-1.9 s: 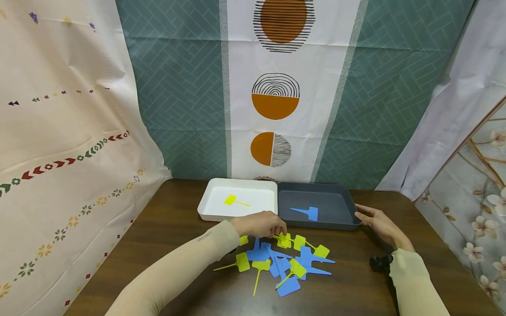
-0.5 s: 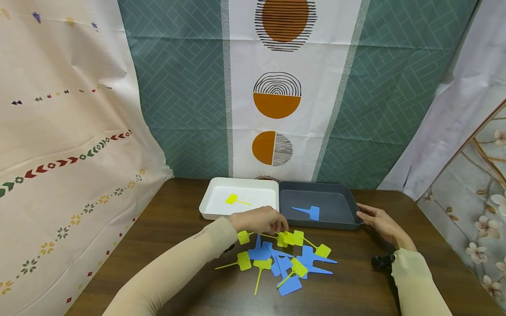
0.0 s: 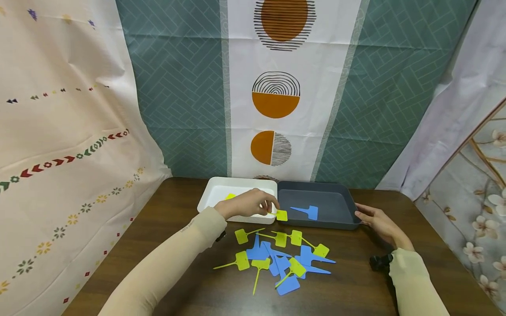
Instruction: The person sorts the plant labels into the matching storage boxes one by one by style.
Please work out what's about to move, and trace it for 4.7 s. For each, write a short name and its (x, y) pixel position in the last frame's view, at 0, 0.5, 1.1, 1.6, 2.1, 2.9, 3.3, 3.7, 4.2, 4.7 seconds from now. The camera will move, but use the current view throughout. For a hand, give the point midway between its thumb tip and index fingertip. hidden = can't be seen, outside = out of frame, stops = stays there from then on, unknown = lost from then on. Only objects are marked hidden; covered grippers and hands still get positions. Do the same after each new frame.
yellow plant label: (281, 215) (265, 197) (253, 186) (251, 188) (249, 204) stops
left hand: (270, 213) (253, 196) (242, 186) (240, 188) (239, 193) (246, 201) (251, 210) (258, 217) (262, 224) (268, 237)

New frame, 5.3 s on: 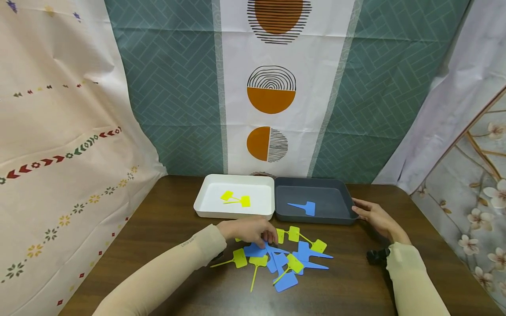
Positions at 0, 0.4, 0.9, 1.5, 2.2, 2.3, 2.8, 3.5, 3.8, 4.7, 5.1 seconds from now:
blue plant label: (277, 262) (279, 258) (279, 252) (280, 250) (278, 245) (279, 243) (279, 236) (290, 214) (296, 208) (304, 195) (308, 191)
left hand: (269, 247) (270, 248) (269, 243) (269, 247) (270, 243) (270, 242) (270, 233) (279, 212) (285, 208) (295, 195) (298, 190)

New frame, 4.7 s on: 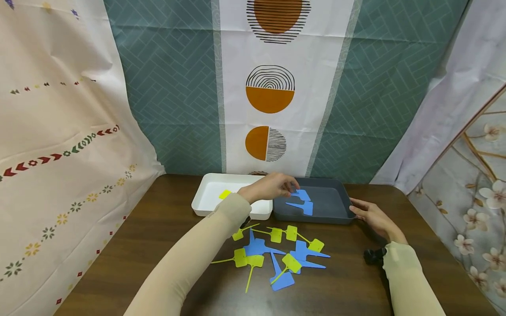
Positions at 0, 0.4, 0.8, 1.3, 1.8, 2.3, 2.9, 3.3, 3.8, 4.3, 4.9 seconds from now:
blue plant label: (302, 195) (306, 190) (309, 187) (313, 186) (309, 209) stops
left hand: (293, 194) (296, 189) (300, 186) (304, 184) (303, 182) (299, 185) (283, 191) (278, 200) (277, 210) (273, 226) (267, 233)

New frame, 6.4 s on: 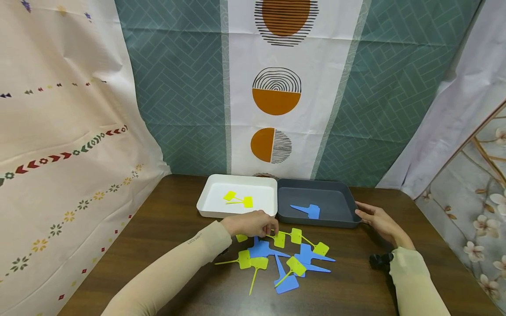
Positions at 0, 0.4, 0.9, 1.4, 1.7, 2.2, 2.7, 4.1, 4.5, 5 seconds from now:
yellow plant label: (279, 240) (278, 240) (276, 242) (276, 242) (276, 241) (278, 233) (276, 213) (260, 186) (255, 185) (253, 205)
left hand: (269, 235) (269, 234) (267, 236) (266, 237) (266, 238) (268, 231) (264, 213) (247, 189) (243, 188) (238, 190)

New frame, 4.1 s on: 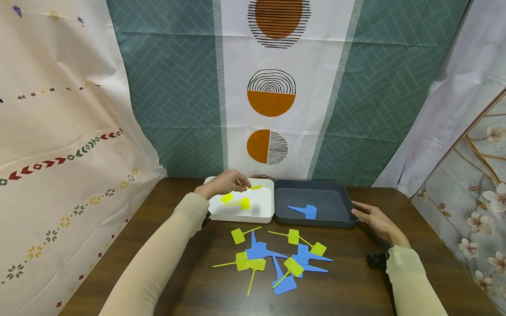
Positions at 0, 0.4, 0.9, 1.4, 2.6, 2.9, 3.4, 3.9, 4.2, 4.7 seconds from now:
yellow plant label: (256, 188) (252, 187) (250, 206) stops
left hand: (244, 190) (239, 190) (235, 192) (238, 193) (260, 206) (264, 212) (261, 230) (251, 243) (247, 250) (243, 259)

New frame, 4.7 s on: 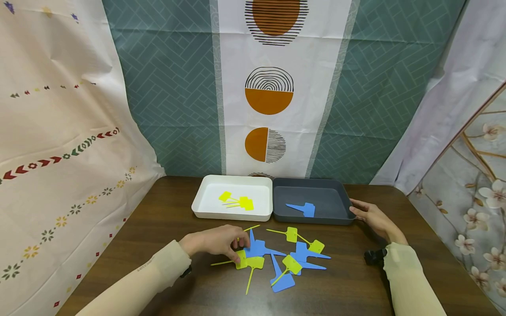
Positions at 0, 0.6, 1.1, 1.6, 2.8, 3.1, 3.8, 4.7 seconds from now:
yellow plant label: (241, 260) (241, 259) (241, 258) (240, 257) (243, 250) (245, 240) (246, 223) (243, 201)
left hand: (242, 257) (240, 261) (241, 261) (241, 259) (247, 246) (247, 238) (248, 218) (245, 197)

